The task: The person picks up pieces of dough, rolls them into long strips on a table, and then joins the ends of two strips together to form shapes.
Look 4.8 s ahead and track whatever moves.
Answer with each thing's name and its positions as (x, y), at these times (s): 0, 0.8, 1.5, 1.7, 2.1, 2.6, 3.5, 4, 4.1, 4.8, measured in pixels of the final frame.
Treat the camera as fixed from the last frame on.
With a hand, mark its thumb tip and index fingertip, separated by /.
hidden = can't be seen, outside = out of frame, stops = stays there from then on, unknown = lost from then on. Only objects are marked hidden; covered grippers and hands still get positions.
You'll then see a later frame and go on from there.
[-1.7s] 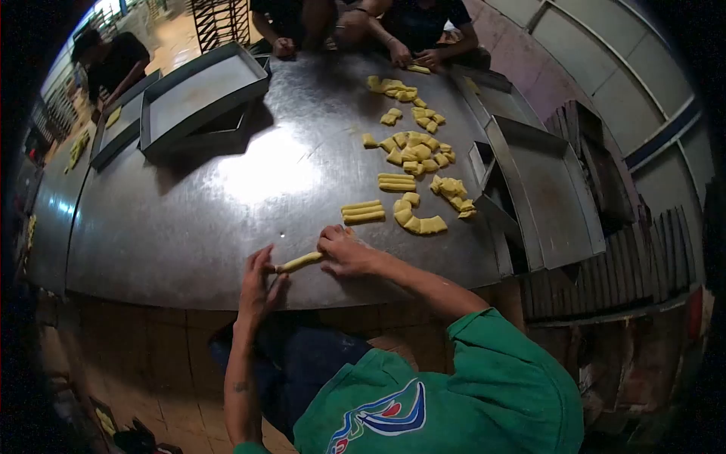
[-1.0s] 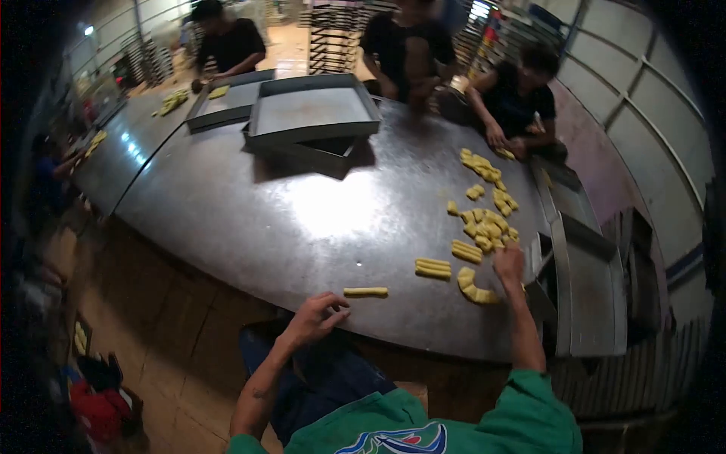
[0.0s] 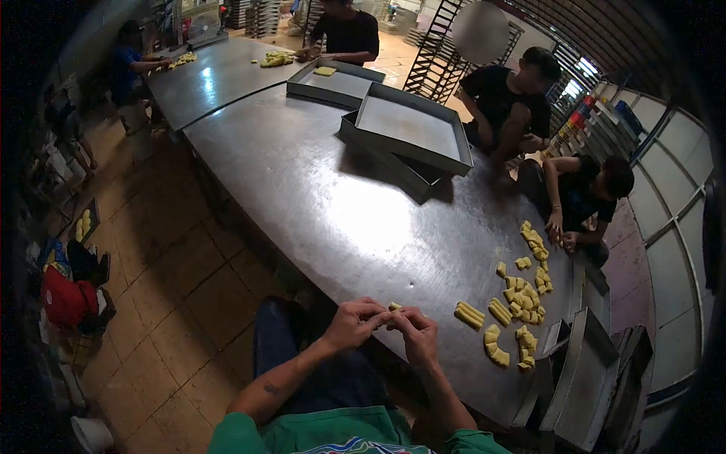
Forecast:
yellow dough piece: (394, 308) (390, 335) (397, 333) (396, 334) (392, 334) (394, 331) stops
left hand: (387, 316)/(390, 305) (389, 332)/(381, 321) (385, 334)/(374, 320) (389, 331)/(379, 313) (386, 324)/(377, 315) (388, 329)/(378, 311) (388, 324)/(373, 312) (386, 323)/(374, 307) (387, 320)/(375, 304) (388, 313)/(378, 303)
right hand: (396, 316)/(393, 314) (395, 328)/(403, 330) (400, 340)/(419, 344) (395, 333)/(417, 339) (397, 329)/(421, 341) (397, 323)/(422, 332) (406, 329)/(427, 339) (396, 324)/(428, 329) (400, 321)/(430, 329) (418, 322)/(426, 329)

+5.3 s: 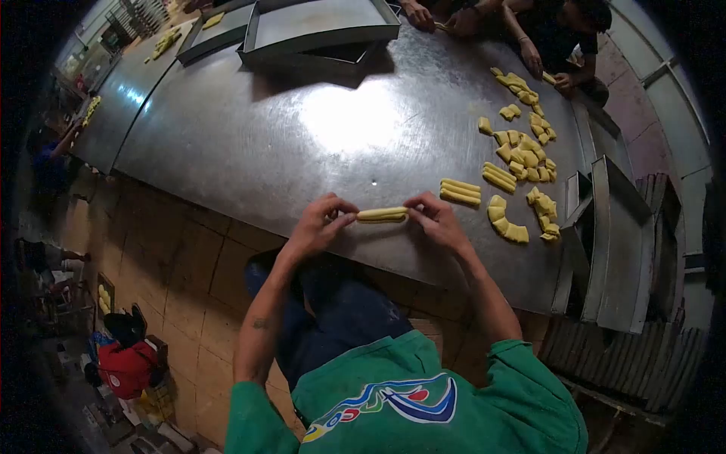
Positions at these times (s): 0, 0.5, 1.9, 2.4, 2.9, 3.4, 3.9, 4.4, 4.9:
yellow dough piece: hidden hidden hidden (553, 244) (367, 228) (360, 242) (369, 251) (367, 245) (371, 246)
left hand: (352, 218)/(354, 214) (357, 210)/(358, 205) (339, 219)/(341, 204) (355, 257)/(357, 243) (359, 233)/(362, 218) (354, 246)/(355, 231) (364, 246)/(365, 242) (352, 243)/(337, 239) (359, 246)/(338, 236)
right hand: (408, 214)/(406, 210) (405, 206)/(403, 202) (469, 209)/(467, 198) (542, 265)/(549, 262) (383, 238)/(380, 224) (369, 244)/(368, 233) (372, 250)/(375, 245) (384, 241)/(397, 241) (382, 243)/(407, 247)

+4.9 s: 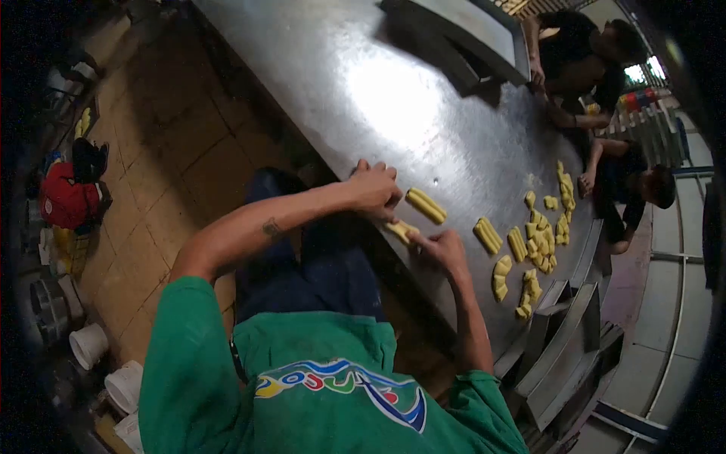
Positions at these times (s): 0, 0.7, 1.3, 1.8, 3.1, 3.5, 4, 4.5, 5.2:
yellow dough piece: (403, 232) (401, 231) (401, 230) (404, 227) (407, 224) (414, 223) (440, 196) (435, 198) (434, 198)
left hand: (397, 226)/(381, 205) (398, 216)/(388, 201) (402, 214)/(395, 196) (403, 221)/(390, 198) (407, 208)/(389, 189) (401, 214)/(397, 205) (427, 185)/(427, 180) (422, 186)/(423, 182) (419, 212)/(432, 190)
right hand: (412, 235)/(426, 251) (408, 224)/(429, 242) (408, 224)/(433, 243) (409, 223)/(439, 237) (419, 224)/(438, 237) (435, 233)/(437, 233) (457, 211)/(460, 206) (452, 213)/(453, 206) (432, 216)/(442, 200)

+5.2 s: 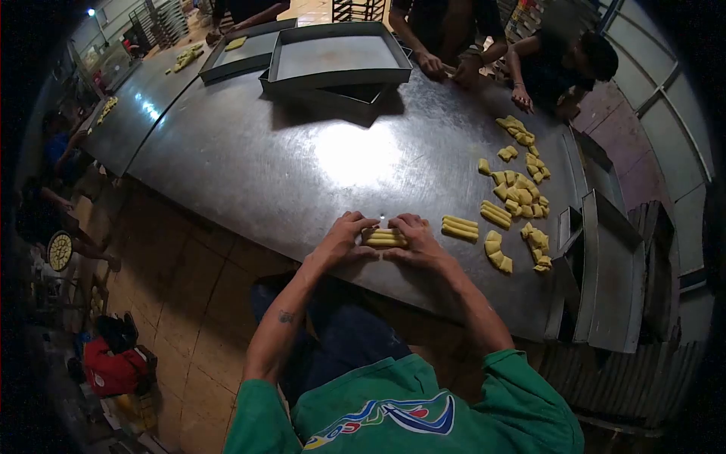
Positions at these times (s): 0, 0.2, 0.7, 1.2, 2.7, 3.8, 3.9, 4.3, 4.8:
yellow dough strip: (385, 243) (382, 248) (428, 242) (459, 211) stops
yellow dough piece: (383, 237) (382, 244) (427, 237) (460, 206) stops
yellow dough piece: (383, 232) (382, 239) (426, 231) (462, 201) stops
yellow dough piece: hidden hidden hidden hidden (373, 246) (359, 268) stops
left hand: (377, 252)/(377, 228) (377, 256)/(378, 237) (399, 235)/(401, 234) (391, 248)/(395, 250) (365, 249)/(367, 239) (359, 263)/(343, 261) (353, 263)/(337, 255) stops
right hand: (391, 247)/(392, 229) (395, 256)/(395, 239) (456, 220)/(454, 218) (485, 203)/(486, 205) (376, 256)/(372, 251) (360, 261)/(374, 258) (369, 266)/(385, 262) (362, 264)/(389, 268) (358, 264)/(391, 264)

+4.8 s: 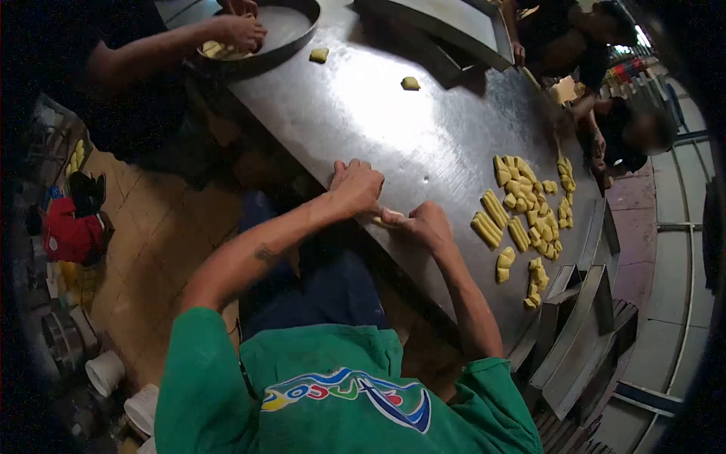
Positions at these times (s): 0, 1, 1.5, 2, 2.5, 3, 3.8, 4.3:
yellow dough piece: (386, 220) (384, 221) (387, 218) (386, 215) (387, 217) (384, 212) (390, 210) (410, 195)
left hand: (384, 214)/(368, 197) (383, 211)/(366, 191) (385, 210)/(371, 187) (381, 213)/(373, 192) (382, 213)/(362, 194) (381, 208)/(362, 189) (387, 195)/(367, 183) (387, 191)/(388, 181)
right hand: (385, 216)/(413, 231) (394, 219)/(424, 230) (389, 211)/(424, 218) (390, 211)/(426, 215) (397, 217)/(429, 227) (389, 206)/(431, 213) (409, 201)/(428, 216) (425, 208)/(429, 202)

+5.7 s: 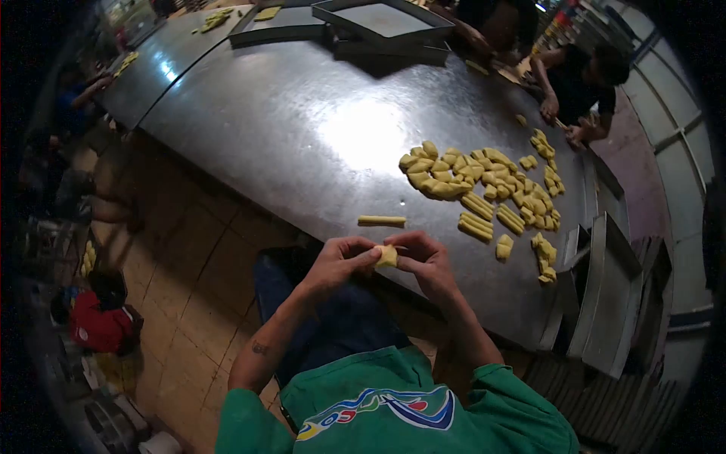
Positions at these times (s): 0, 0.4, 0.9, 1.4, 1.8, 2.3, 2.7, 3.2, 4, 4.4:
yellow dough piece: (386, 255) (373, 252) (373, 248) (372, 254) (375, 253) (377, 260) (377, 260) (370, 250) stops
left hand: (380, 255)/(382, 257) (366, 258)/(370, 250) (367, 252)/(369, 246) (370, 257)/(371, 248) (366, 259)/(366, 248) (370, 261)/(371, 252) (373, 249)/(372, 246) (359, 245)/(344, 239) (363, 245)/(348, 232) (359, 240)/(344, 233)
right hand: (393, 259)/(391, 250) (382, 254)/(377, 248) (383, 255)/(380, 250) (379, 258)/(375, 252) (382, 257)/(379, 253) (388, 254)/(386, 250) (378, 254)/(378, 257) (383, 247)/(394, 249) (372, 248)/(404, 249) (371, 243)/(405, 250)

